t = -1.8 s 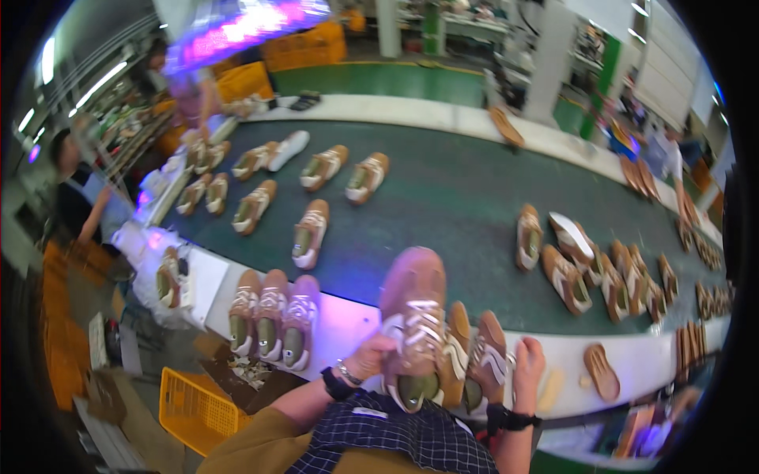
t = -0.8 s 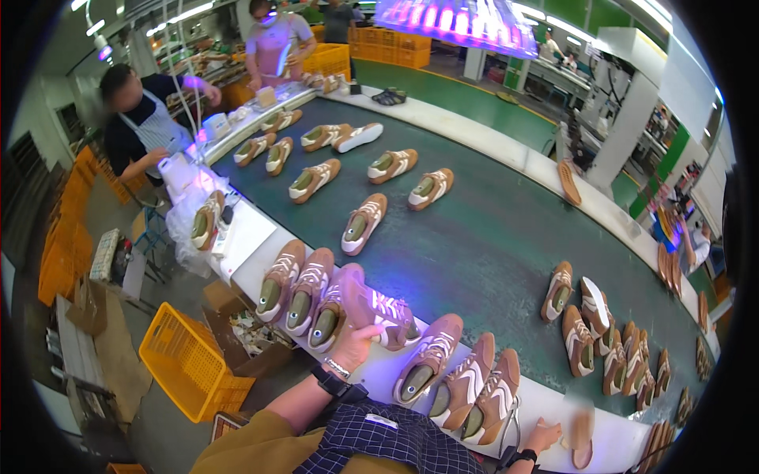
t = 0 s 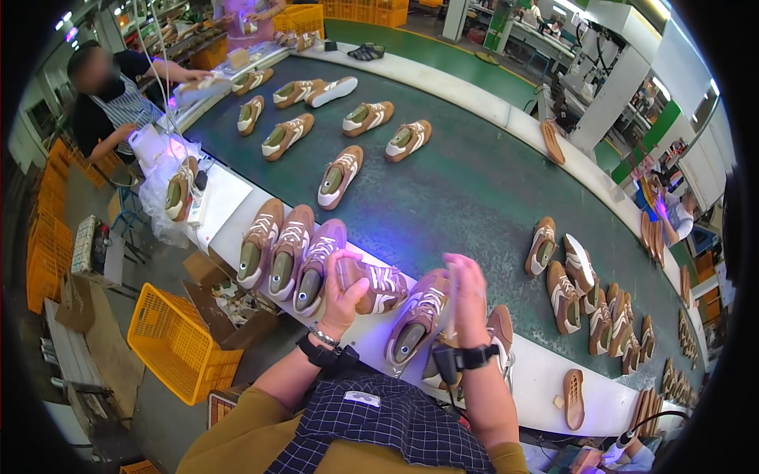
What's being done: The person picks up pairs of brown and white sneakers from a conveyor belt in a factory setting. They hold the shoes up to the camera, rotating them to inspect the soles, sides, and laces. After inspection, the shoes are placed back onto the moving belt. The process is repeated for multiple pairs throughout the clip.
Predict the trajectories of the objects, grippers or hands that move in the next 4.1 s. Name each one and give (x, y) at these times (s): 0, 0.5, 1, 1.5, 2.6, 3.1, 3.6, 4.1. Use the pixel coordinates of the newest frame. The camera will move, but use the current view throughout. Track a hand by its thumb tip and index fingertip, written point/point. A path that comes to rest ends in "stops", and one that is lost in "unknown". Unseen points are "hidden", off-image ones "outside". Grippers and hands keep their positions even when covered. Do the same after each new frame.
brown and white sneaker: (371, 287) (365, 288) (381, 297) (379, 295) (394, 303) (397, 293) (385, 284) (427, 306)
pale yellow rubber block: hidden (385, 260) (382, 262) (385, 259) (397, 261) (426, 257) (526, 396) hidden
left hand: (363, 284)/(354, 258) (376, 294)/(368, 266) (395, 307)/(378, 274) (394, 303)/(379, 271) (412, 318)/(393, 277) (409, 314)/(384, 266) (359, 263)/(392, 259) (404, 264)/(444, 283)
right hand: (458, 262)/(450, 257) (377, 253)/(378, 254) (402, 261)/(390, 265) (398, 256)/(389, 262) (414, 264)/(406, 266) (433, 254)/(427, 256) (539, 370)/(547, 373) (508, 372)/(515, 376)

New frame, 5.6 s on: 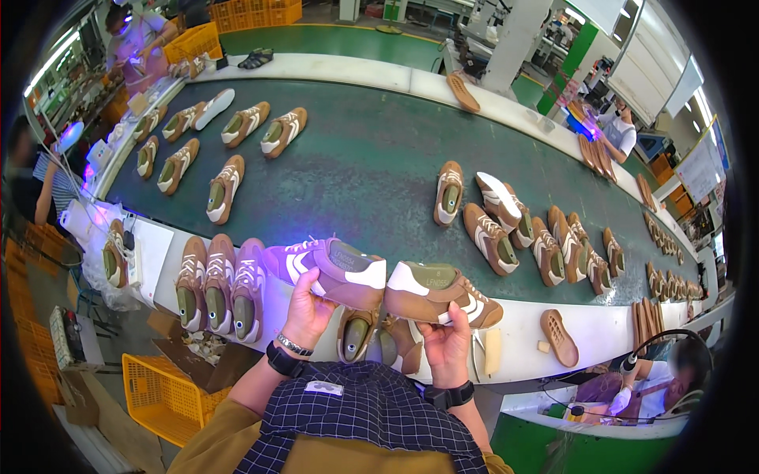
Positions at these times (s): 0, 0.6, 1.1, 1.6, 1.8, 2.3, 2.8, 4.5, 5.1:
brown and white sneaker: (326, 270) (330, 274) (330, 276) (328, 276) (331, 273) (331, 276) (332, 275) (323, 195) (323, 195)
brown and white sneaker: (356, 332) (356, 332) (356, 332) (356, 332) (356, 332) (356, 332) (356, 332) (356, 332) (369, 313)
brown and white sneaker: (441, 296) (441, 298) (444, 300) (449, 301) (445, 297) (443, 299) (448, 302) (413, 160) (404, 143)
left hand: (315, 270)/(324, 258) (318, 270)/(329, 259) (319, 271)/(329, 262) (319, 273)/(329, 264) (320, 270)/(332, 262) (321, 270)/(331, 261) (321, 273)/(329, 263) (334, 279)/(330, 273) (374, 349)/(347, 312)
right hand: (454, 305)/(445, 293) (454, 307)/(445, 297) (453, 309)/(446, 298) (455, 311)/(448, 299) (454, 306)/(444, 296) (454, 307)/(445, 296) (456, 313)/(449, 301) (442, 165)/(429, 161) (420, 202)/(439, 201)

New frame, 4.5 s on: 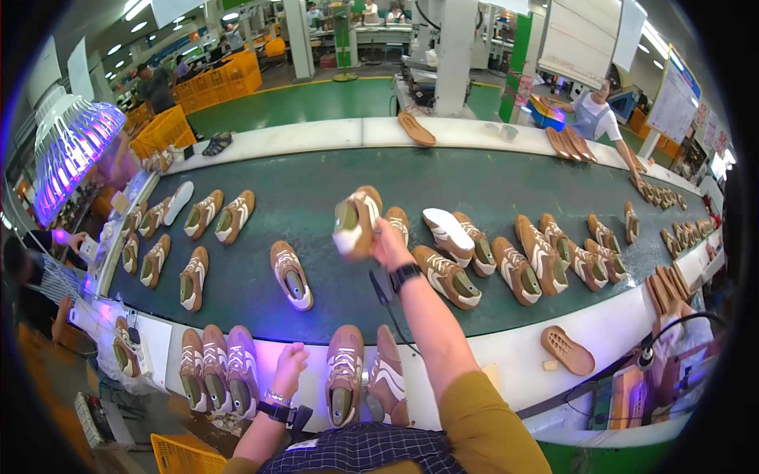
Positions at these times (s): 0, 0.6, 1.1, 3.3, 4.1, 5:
brown and white sneaker: (344, 374) (344, 375) (323, 368) (338, 374) (317, 356) (314, 359)
brown and white sneaker: (358, 222) (346, 203) stops
brown and white sneaker: (396, 225) (393, 240) (409, 300) (405, 376) (436, 345) (441, 346)
left hand: (305, 351)/(303, 345) (354, 408)/(325, 378) (318, 402)/(313, 368) (316, 385)/(339, 358) (304, 363)/(312, 349) (306, 365)/(308, 349)
right hand: (377, 223)/(367, 222) (381, 257)/(401, 250) (434, 331)/(422, 313) (423, 391)/(397, 364) (454, 349)/(444, 338) (452, 353)/(444, 338)

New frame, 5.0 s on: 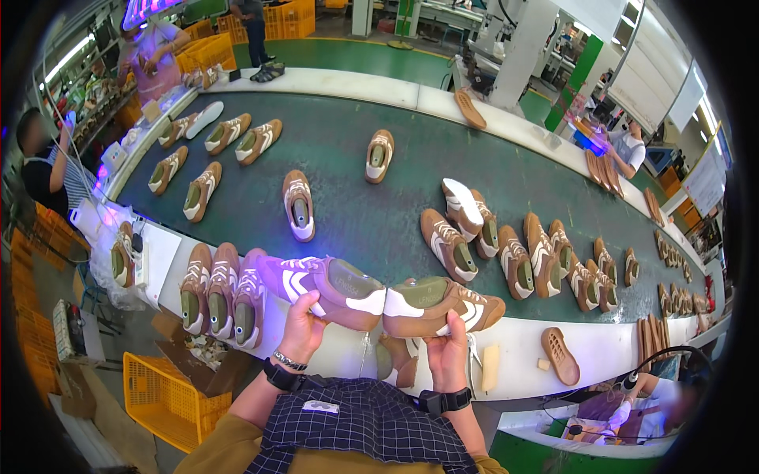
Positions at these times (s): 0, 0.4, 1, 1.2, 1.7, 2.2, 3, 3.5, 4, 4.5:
brown and white sneaker: (323, 289) (332, 286) (281, 202) stops
brown and white sneaker: (442, 308) (431, 316) (411, 292) (402, 166) (398, 157) stops
brown and white sneaker: (448, 245) (448, 245) (448, 245) (448, 245) (439, 243) (403, 244) (314, 320) (311, 285) (337, 296) (370, 304)
brown and white sneaker: (463, 207) (463, 207) (463, 207) (463, 207) (463, 207) (463, 207) (455, 202) (385, 289) (362, 340) (362, 340)
brown and white sneaker: (485, 228) (485, 228) (485, 228) (485, 228) (485, 228) (485, 228) (485, 228) (485, 228) (475, 218) (473, 257)
left hand: (314, 293)/(319, 278) (315, 279)/(326, 266) (318, 271)/(319, 274) (337, 281)/(339, 284) (353, 304)/(356, 305) (398, 274)/(396, 258) (303, 324)/(313, 321) (290, 297)/(322, 292) (317, 309)/(344, 304) (349, 322)/(377, 308)
right hand: (453, 314)/(448, 300) (455, 315)/(443, 299) (447, 273)/(428, 266) (442, 164)/(425, 164) (444, 266)/(457, 260) (429, 291)/(415, 272) (442, 216)/(459, 211) (411, 290)/(401, 289) (473, 231)/(486, 224) (486, 277)/(479, 270)

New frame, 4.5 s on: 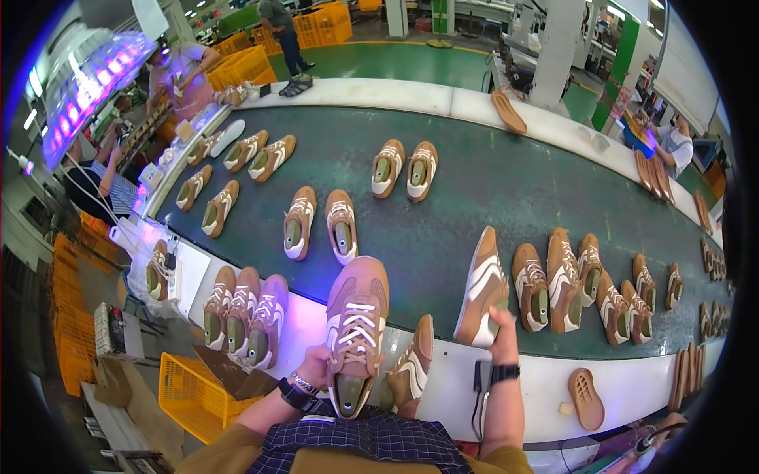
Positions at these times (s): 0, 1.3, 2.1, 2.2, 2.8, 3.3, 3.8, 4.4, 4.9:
brown and white sneaker: (356, 335) (337, 322) (338, 313) (340, 313) (340, 309) (346, 311) (371, 234) stops
brown and white sneaker: (382, 393) (382, 393) (382, 393) (382, 393) (382, 393) (382, 393) (382, 393) (366, 345) (340, 352)
brown and white sneaker: (482, 288) (449, 336) (461, 334) (462, 335) (467, 339) (463, 347) (455, 359) (435, 176) (435, 176)
left hand: (328, 353)/(366, 339) (323, 308)/(357, 299) (326, 311)/(341, 304) (328, 311)/(342, 305) (329, 310)/(341, 303) (327, 306)/(343, 296) (329, 273)/(329, 267) (368, 363)/(354, 323) (341, 362)/(326, 327)
right hand: (492, 311)/(489, 301) (454, 361)/(446, 327) (463, 351)/(461, 335) (464, 352)/(461, 336) (465, 357)/(462, 342) (467, 360)/(463, 345) (477, 369)/(459, 358) (471, 235)/(471, 233) (503, 310)/(516, 315)

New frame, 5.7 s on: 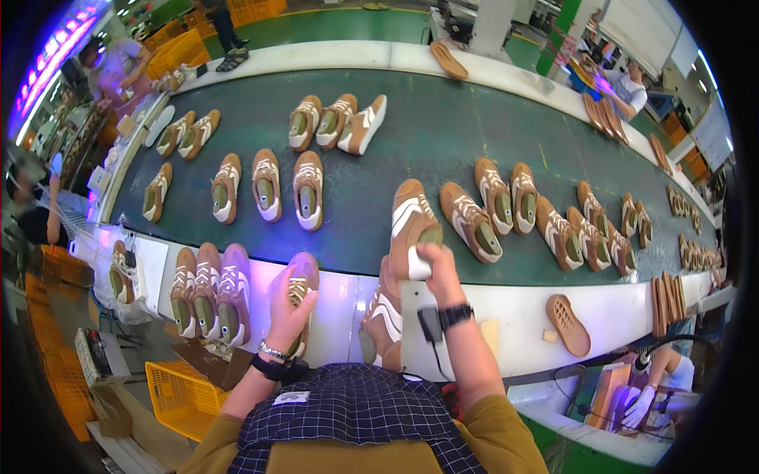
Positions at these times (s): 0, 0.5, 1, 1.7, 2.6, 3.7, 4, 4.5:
brown and white sneaker: (383, 316) (392, 311) (409, 292) (406, 294) (442, 273) (447, 280) (450, 281) hidden
brown and white sneaker: (299, 299) (284, 292) (284, 292) (284, 292) hidden hidden hidden hidden
brown and white sneaker: (414, 230) (330, 283) (335, 290) (332, 292) (313, 268) (312, 272) (312, 271) (321, 268)
left hand: (315, 296)/(295, 268) (311, 298)/(335, 280) (311, 303)/(333, 289) (309, 302)/(342, 288) (299, 269)/(312, 257) (303, 272)/(316, 264) (304, 273)/(316, 265) (309, 268)/(325, 260)
right hand: (421, 247)/(417, 240) (382, 316)/(408, 291) (412, 310)/(406, 297) (419, 318)/(390, 293) (451, 285)/(444, 271) (447, 290)/(442, 278) (449, 290)/(446, 278) unknown

